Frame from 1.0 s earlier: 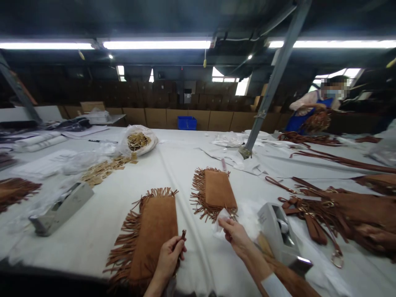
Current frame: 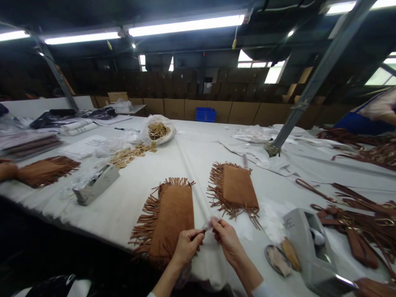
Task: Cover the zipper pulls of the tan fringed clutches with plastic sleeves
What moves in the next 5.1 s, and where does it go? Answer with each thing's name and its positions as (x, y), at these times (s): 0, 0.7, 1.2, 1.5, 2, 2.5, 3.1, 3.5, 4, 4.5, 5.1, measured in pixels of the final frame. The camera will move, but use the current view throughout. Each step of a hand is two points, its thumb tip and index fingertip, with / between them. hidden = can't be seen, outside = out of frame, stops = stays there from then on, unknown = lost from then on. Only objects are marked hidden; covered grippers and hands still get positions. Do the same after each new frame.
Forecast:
tan fringed clutch: (172, 219) (171, 220) (169, 221) (167, 219) (167, 218) (167, 217) (175, 226) (174, 226) (175, 226) (173, 226) (171, 225)
small plastic sleeve: (209, 225) (207, 235) (206, 246) (193, 254) (183, 272) (170, 286) (152, 292) (144, 289) (141, 289) (138, 293) (137, 291)
left hand: (204, 233)/(205, 239) (198, 249)/(198, 224) (175, 258)/(184, 246) (162, 263)/(166, 262) (175, 263)/(182, 265) (176, 263)/(175, 266) (154, 282)/(156, 275) (141, 272)/(150, 273) (143, 270)/(145, 273) (138, 273)/(146, 276) (138, 275)/(141, 280)
right hand: (211, 218)/(211, 222) (201, 237)/(200, 240) (197, 245)/(195, 247) (187, 251)/(185, 254) (179, 270)/(174, 269) (192, 240)/(178, 225) (167, 257)/(163, 257) (145, 275)/(145, 283) (140, 272)/(143, 283) (140, 270)/(146, 285) (136, 274)/(141, 284)

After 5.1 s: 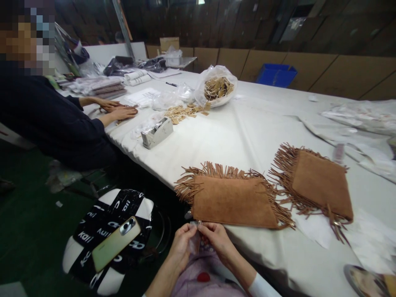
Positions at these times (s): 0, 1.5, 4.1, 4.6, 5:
small plastic sleeve: (196, 236) (195, 245) hidden (201, 238) (201, 238)
left hand: (198, 225)/(198, 229) (185, 241)/(186, 236) unknown
right hand: (197, 224)/(198, 232) (198, 222)/(205, 235) outside unknown

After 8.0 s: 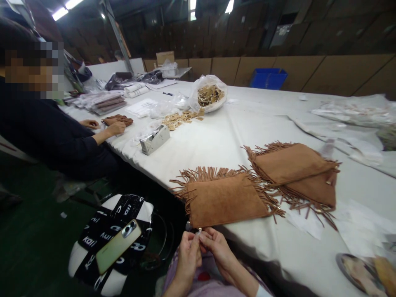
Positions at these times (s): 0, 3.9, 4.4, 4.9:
tan fringed clutch: (224, 200) (207, 127) stops
tan fringed clutch: (290, 163) (211, 198) (210, 194) (210, 190)
small plastic sleeve: (199, 234) (215, 141) stops
long plastic strap sleeve: (327, 148) (327, 148) (327, 148) (285, 204)
left hand: (198, 231)/(197, 239) (200, 218)/(194, 207) unknown
right hand: (199, 233)/(202, 236) (280, 233)/(272, 231) (275, 219)/(271, 210) (287, 199)/(281, 201)

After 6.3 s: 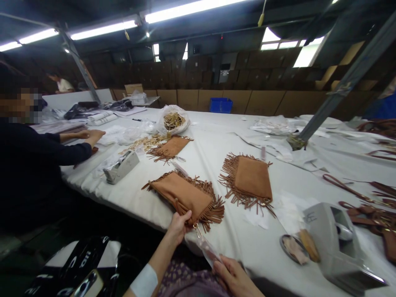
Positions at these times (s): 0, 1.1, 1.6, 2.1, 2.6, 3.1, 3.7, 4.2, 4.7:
tan fringed clutch: (184, 196) (193, 194) (193, 193) (195, 192) (193, 193) (194, 193) (193, 192) stops
long plastic strap sleeve: (209, 253) (144, 259) (156, 257) (157, 257) (162, 258) (162, 255) (168, 232) stops
left hand: (192, 209)/(192, 208) (167, 233)/(165, 240) (173, 224)/(174, 231) (176, 225)/(176, 230) (173, 232)/(170, 226) (173, 233)/(171, 233) (170, 234)/(167, 239) stops
right hand: (212, 257)/(216, 273) (178, 221)/(173, 219) (179, 217)/(174, 220) (181, 215)/(178, 217) (175, 225)/(173, 225) (173, 223)/(175, 229) (176, 215)/(180, 222) (172, 227)/(169, 216) (173, 226)/(171, 218)

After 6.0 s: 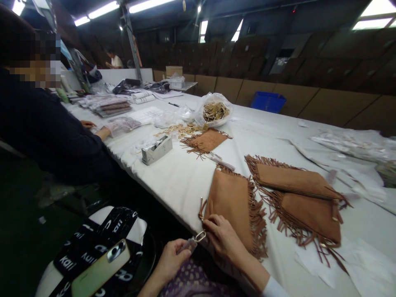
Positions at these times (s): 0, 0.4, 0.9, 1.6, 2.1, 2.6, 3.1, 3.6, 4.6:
tan fringed clutch: (231, 205) (232, 206) (233, 205) (231, 211) (230, 213) (229, 213) (229, 215) (226, 211) (230, 212)
long plastic strap sleeve: (189, 246) (198, 243) (193, 267) (187, 270) (185, 270) (192, 249) (192, 249) (178, 281) (199, 245)
left hand: (190, 251)/(192, 249) (201, 243)/(200, 253) (209, 231)/(207, 239) (202, 236)/(200, 238) (196, 230)/(193, 234) (196, 234)/(196, 252) (197, 239)/(196, 251) (194, 240)/(198, 240) (196, 248)/(204, 240)
right hand: (209, 229)/(202, 227) (209, 232)/(204, 234) (211, 233)/(205, 234) (203, 244)/(201, 256) (196, 233)/(201, 243) (196, 232)/(197, 244) (196, 234)/(196, 245) (195, 236)/(196, 245) (201, 233)/(205, 238)

